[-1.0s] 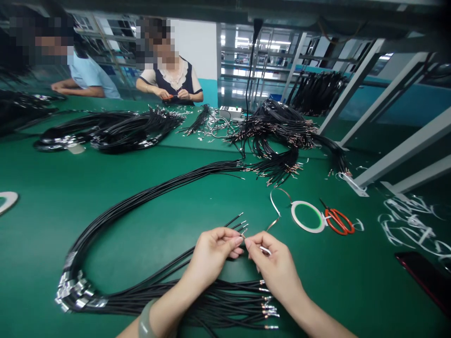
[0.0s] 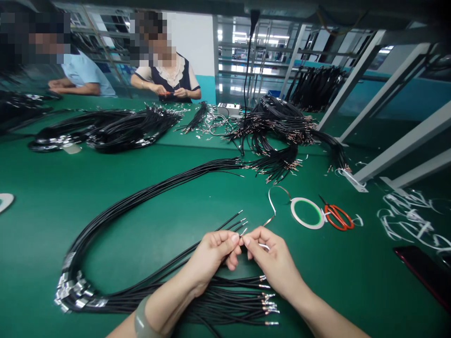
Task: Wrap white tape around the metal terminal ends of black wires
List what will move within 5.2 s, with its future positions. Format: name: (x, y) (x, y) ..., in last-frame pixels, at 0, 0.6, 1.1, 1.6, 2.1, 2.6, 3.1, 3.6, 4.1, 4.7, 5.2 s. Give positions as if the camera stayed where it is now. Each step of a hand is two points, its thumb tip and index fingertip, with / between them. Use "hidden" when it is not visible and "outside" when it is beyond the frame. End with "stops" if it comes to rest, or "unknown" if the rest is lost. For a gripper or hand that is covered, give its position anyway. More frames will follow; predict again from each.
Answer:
white-backed tape strip: (266, 224) (267, 225) (263, 223) (262, 220) (262, 225) (259, 235) (257, 245) (249, 236) (258, 246) (266, 230) (267, 225)
black wire with metal terminal: (239, 238) (240, 237) (239, 239) (237, 237) (247, 245) (258, 291) stops
left hand: (243, 235)/(242, 253) (247, 237)/(242, 240) (244, 236)/(241, 251) (243, 236)/(244, 247) (252, 252)/(252, 255) (240, 235)/(240, 230) (243, 236)/(237, 228) (238, 234)/(240, 235) (240, 237)/(242, 237) (234, 237)/(238, 233) (238, 234)/(238, 241)
right hand: (246, 237)/(247, 249) (247, 236)/(250, 248) (246, 236)/(245, 245) (250, 228)/(247, 235) (254, 227)/(255, 215) (253, 232)/(244, 228) (247, 240)/(240, 220) (254, 234)/(244, 220) (248, 240)/(237, 227) (257, 227)/(250, 226) (260, 222)/(256, 217)

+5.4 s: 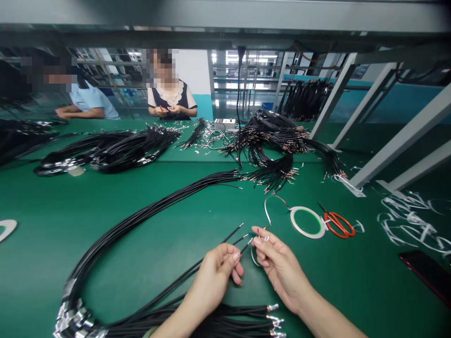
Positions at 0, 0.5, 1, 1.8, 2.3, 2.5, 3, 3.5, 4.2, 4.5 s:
white-backed tape strip: (265, 237) (263, 242) (263, 242) (268, 234) (267, 243) (267, 244) (267, 243) (267, 245) (261, 247) (264, 248)
left hand: (244, 251)/(243, 259) (245, 252)/(245, 261) (246, 255)/(245, 258) (242, 245)/(249, 238) (244, 251)/(244, 244) (243, 254)/(248, 248) (245, 256)/(253, 252) (245, 256)/(254, 245) stops
right hand: (257, 238)/(254, 228) (250, 246)/(249, 245) (253, 244)/(253, 244) (259, 240)/(255, 239) (254, 246)/(251, 253) (255, 245)/(252, 254) (255, 245)/(253, 254) (253, 245)/(252, 254) (249, 245)/(249, 248) (249, 246)/(250, 256)

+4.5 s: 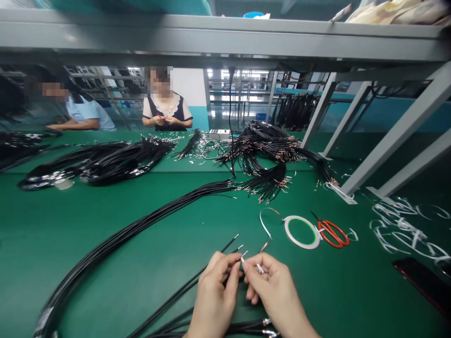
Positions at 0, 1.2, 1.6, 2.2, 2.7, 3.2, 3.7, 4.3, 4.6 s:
white-backed tape strip: (259, 263) (262, 266) (262, 253) stops
left hand: (240, 268)/(245, 260) (242, 263)/(241, 258) (240, 265)/(242, 265) (244, 264)/(242, 272) (243, 264)/(243, 265) (242, 261)/(242, 264) (243, 264)/(243, 261) (242, 267)/(242, 269) (244, 267)/(242, 274)

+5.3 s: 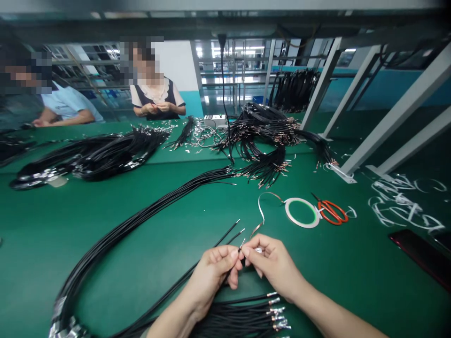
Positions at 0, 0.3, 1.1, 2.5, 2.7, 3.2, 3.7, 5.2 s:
white-backed tape strip: (256, 232) (250, 230) (260, 224) (266, 223) (263, 225) (264, 226) (248, 241) (260, 228)
black wire with metal terminal: (240, 249) (239, 250) (243, 251) (244, 267) stops
black wire with metal terminal: (236, 236) (236, 236) (236, 236) (240, 238) (246, 240) (250, 254) (236, 240) (241, 241)
left hand: (243, 247)/(243, 264) (242, 249)/(244, 265) (246, 254)/(244, 254) (233, 240)/(236, 244) (233, 241)/(235, 249) (245, 262)/(245, 264) (240, 243)/(235, 234) (240, 245)/(241, 244)
right hand: (244, 246)/(244, 253) (243, 248)/(244, 253) (255, 228)/(251, 229) (259, 225)/(257, 221) (253, 228)/(254, 220) (256, 228)/(253, 222) (247, 245)/(239, 232) (252, 232)/(252, 224)

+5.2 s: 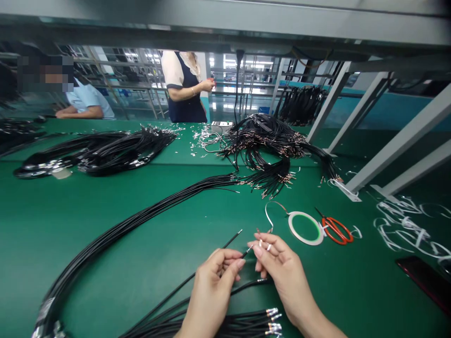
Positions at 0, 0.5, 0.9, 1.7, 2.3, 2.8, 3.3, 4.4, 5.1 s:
white-backed tape strip: (265, 243) (267, 236) (275, 243) (276, 248) (268, 242) (266, 244) stops
black wire with metal terminal: (245, 254) (252, 248) (248, 251) (253, 253) (250, 254) (248, 257) (242, 250) (244, 255) (243, 257)
left hand: (242, 260)/(244, 258) (242, 267)/(251, 247) (243, 266)/(251, 254) (244, 268)/(255, 260) (247, 263)/(250, 255) (249, 253)/(247, 260) (244, 255)/(241, 249) (244, 256)/(245, 274) (243, 263)/(241, 281)
right hand: (257, 246)/(256, 238) (265, 246)/(260, 241) (256, 258)/(253, 265) (253, 258)/(252, 271) (251, 258)/(251, 270) (249, 261)/(247, 274) (250, 259)/(243, 256) (251, 258)/(247, 270) (247, 260)/(242, 268)

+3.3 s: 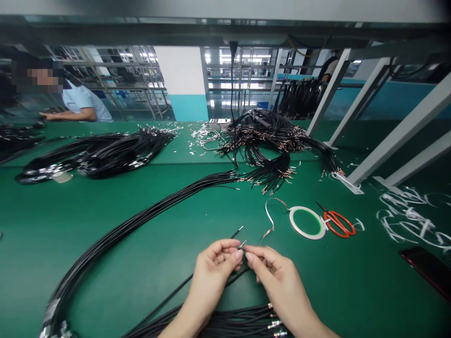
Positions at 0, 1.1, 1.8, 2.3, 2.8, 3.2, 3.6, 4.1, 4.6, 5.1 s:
white-backed tape strip: (264, 238) (262, 238) (263, 240) (258, 240) (260, 238) (259, 245) (263, 237) (251, 256) (250, 263) (263, 254)
black wire with metal terminal: (241, 248) (242, 252) (241, 255) (244, 260) (250, 259) (245, 259) (250, 263) (259, 311) stops
left hand: (244, 252)/(241, 247) (244, 253)/(245, 271) (244, 260)/(242, 278) (246, 261)/(248, 277) (246, 262)/(249, 266) (246, 262)/(247, 268) (247, 269)/(255, 271) (242, 257)/(232, 247) (244, 259)/(233, 243) (233, 252)/(234, 242)
right hand: (250, 256)/(243, 253) (251, 255)/(247, 267) (247, 257)/(243, 265) (248, 250)/(245, 258) (261, 239)/(255, 234) (250, 254)/(249, 236) (266, 237)/(257, 229) (250, 257)/(239, 245) (249, 264)/(245, 234) (253, 251)/(251, 260)

